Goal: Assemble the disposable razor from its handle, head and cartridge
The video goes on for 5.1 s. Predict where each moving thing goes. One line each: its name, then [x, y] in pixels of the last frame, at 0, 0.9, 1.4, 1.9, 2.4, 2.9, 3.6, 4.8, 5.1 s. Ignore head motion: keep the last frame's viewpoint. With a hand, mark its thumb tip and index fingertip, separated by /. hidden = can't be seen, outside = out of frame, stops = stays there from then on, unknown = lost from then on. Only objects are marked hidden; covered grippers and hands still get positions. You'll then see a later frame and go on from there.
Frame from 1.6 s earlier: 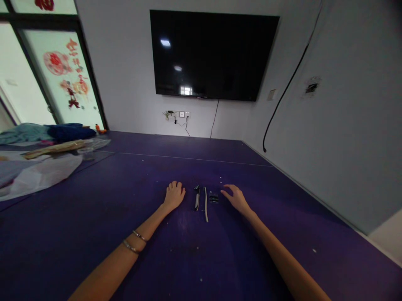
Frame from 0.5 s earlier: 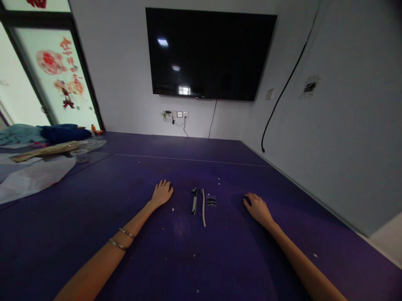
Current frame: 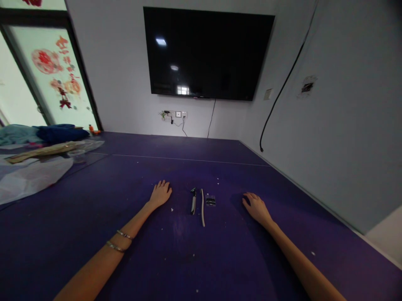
black and silver razor handle: [193, 202] [194, 203] [194, 204] [184, 188] [175, 185] [178, 189] [181, 182] [196, 189] [198, 191]
small dark razor cartridge: [193, 191] hidden hidden [186, 180] [179, 181] [183, 184] hidden hidden [177, 188]
left hand: [171, 188]/[169, 183] [200, 195]/[193, 196] [199, 197]/[195, 197] [186, 181]/[187, 188] [180, 182]/[179, 184] [182, 181]/[181, 188] [184, 176]/[188, 180] [200, 187]/[198, 186] [202, 189]/[200, 186]
right hand: [244, 199]/[243, 195] [244, 199]/[243, 195] [244, 199]/[243, 195] [244, 200]/[243, 195] [244, 199]/[244, 195] [244, 199]/[244, 195] [244, 199]/[244, 195] [207, 212]/[212, 218] [200, 208]/[205, 213]

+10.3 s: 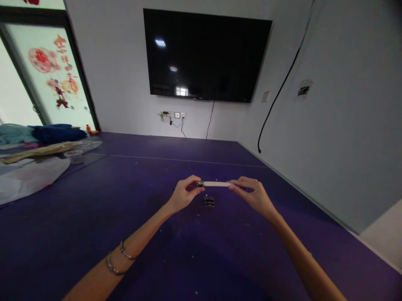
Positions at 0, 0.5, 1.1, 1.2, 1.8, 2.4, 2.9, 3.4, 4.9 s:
white toothbrush: [225, 185] [227, 183] [226, 186] [227, 185] [223, 186] [222, 186] [220, 187] [227, 183] [215, 181]
left hand: [204, 189]/[202, 186] [204, 189]/[202, 186] [205, 190]/[202, 188] [205, 190]/[202, 187] [205, 191]/[203, 188] [206, 192]/[204, 189] [206, 192]/[205, 190] [205, 192]/[205, 190] [198, 181]/[198, 181]
right hand: [231, 187]/[227, 184] [232, 186]/[227, 183] [230, 188]/[226, 184] [231, 187]/[227, 184] [231, 187]/[226, 185] [230, 188]/[226, 185] [228, 189]/[224, 186] [232, 187]/[228, 184] [218, 187]/[214, 191]

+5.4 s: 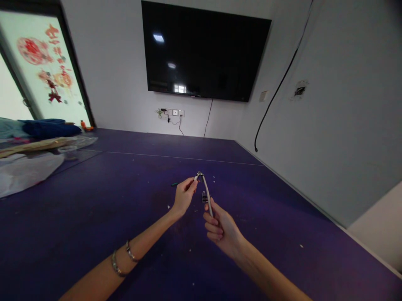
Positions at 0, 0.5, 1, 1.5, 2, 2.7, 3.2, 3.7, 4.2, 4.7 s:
black and silver razor handle: [195, 180] [195, 181] [196, 181] [199, 183] [199, 182] [199, 183] [199, 182] [199, 186] [196, 187] [199, 189]
white toothbrush: [209, 197] [207, 201] [212, 194] [211, 197] [212, 200] [207, 205] [214, 197] [229, 180] [229, 175] [222, 184]
left hand: [197, 181]/[199, 183] [199, 182]/[201, 182] [200, 183]/[202, 183] [201, 184]/[204, 184] [202, 185]/[204, 184] [202, 185]/[205, 183] [203, 185]/[205, 184] [201, 183]/[206, 187] [202, 184]/[203, 189] [205, 188]/[202, 195]
right hand: [210, 199]/[207, 211] [211, 201]/[208, 213] [211, 199]/[209, 211] [213, 201]/[209, 214] [213, 203]/[210, 215] [211, 208]/[207, 221] [214, 204]/[210, 215] [229, 188]/[222, 193] [232, 181]/[230, 183] [224, 187]/[223, 194]

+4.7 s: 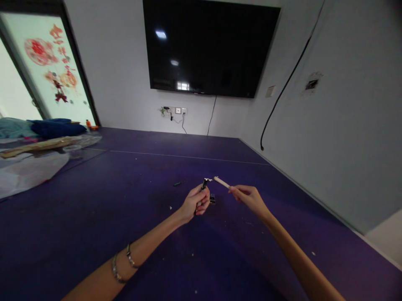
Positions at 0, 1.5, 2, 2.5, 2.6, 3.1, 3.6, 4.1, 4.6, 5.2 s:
black and silver razor handle: [202, 191] [208, 197] [203, 186] [202, 185] [202, 185] [202, 185] [200, 185] [201, 183] [203, 183] [200, 186]
white toothbrush: [227, 186] [229, 188] [235, 183] [217, 186] [216, 187] [213, 194] [206, 202] [209, 203] [215, 196] [233, 188]
left hand: [209, 189]/[206, 197] [211, 192]/[213, 202] [208, 187]/[208, 188] [207, 186]/[206, 185] [207, 186]/[207, 184] [208, 186]/[206, 185] [207, 186]/[206, 186] [207, 186]/[206, 185] [208, 187]/[207, 187] [206, 187]/[208, 190]
right hand: [230, 188]/[228, 195] [232, 189]/[230, 195] [234, 184]/[229, 186] [220, 190]/[213, 197] [217, 194]/[212, 201] [213, 205]/[208, 214] [209, 209]/[205, 219] [212, 210]/[207, 218] [214, 207]/[209, 217] [233, 188]/[225, 185]

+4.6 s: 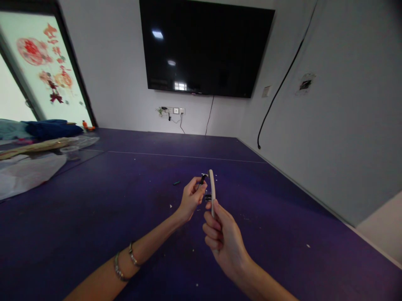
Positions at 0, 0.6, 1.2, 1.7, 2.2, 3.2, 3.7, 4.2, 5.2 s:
black and silver razor handle: [202, 181] [199, 185] [207, 191] [206, 191] [204, 190] [201, 199] [200, 201] stops
white toothbrush: [214, 193] [231, 185] [222, 200] [223, 201] [223, 192] [220, 183] [214, 185] stops
left hand: [207, 185]/[206, 185] [205, 185]/[207, 188] [210, 194]/[212, 197] [210, 193]/[210, 197] [208, 191]/[208, 196] [205, 193]/[205, 195] [204, 194]/[204, 197] [205, 197]/[205, 198] [208, 198]/[206, 200]
right hand: [213, 203]/[208, 213] [231, 185]/[224, 182] [224, 196]/[226, 206] [225, 195]/[225, 203] [226, 191]/[225, 201] [221, 183]/[223, 192] [214, 184]/[215, 193] stops

